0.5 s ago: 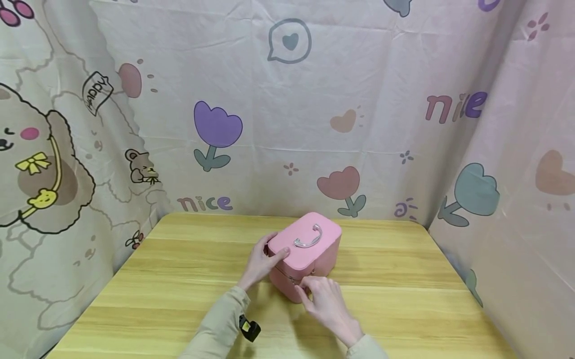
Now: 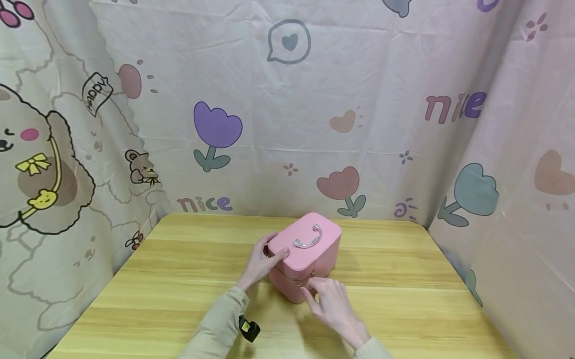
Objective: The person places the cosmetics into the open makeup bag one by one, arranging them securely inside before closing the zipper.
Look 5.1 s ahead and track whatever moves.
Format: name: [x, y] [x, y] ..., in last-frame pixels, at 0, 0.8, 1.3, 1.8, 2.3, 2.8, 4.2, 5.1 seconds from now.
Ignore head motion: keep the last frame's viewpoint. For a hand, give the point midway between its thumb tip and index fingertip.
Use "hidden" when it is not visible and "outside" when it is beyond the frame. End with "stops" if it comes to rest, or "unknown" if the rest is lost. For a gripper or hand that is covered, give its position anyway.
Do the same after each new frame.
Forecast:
right hand: [300, 297] [316, 289] [318, 296] [321, 274] [324, 251] [318, 250] [321, 245] [322, 242]

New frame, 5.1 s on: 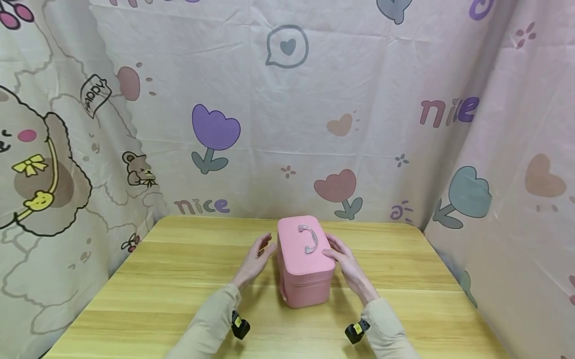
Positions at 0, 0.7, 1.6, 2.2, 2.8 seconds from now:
left hand: [266, 241] [273, 225] [268, 236] [257, 242] [258, 250]
right hand: [319, 244] [318, 257] [334, 259] [336, 255] [336, 251]

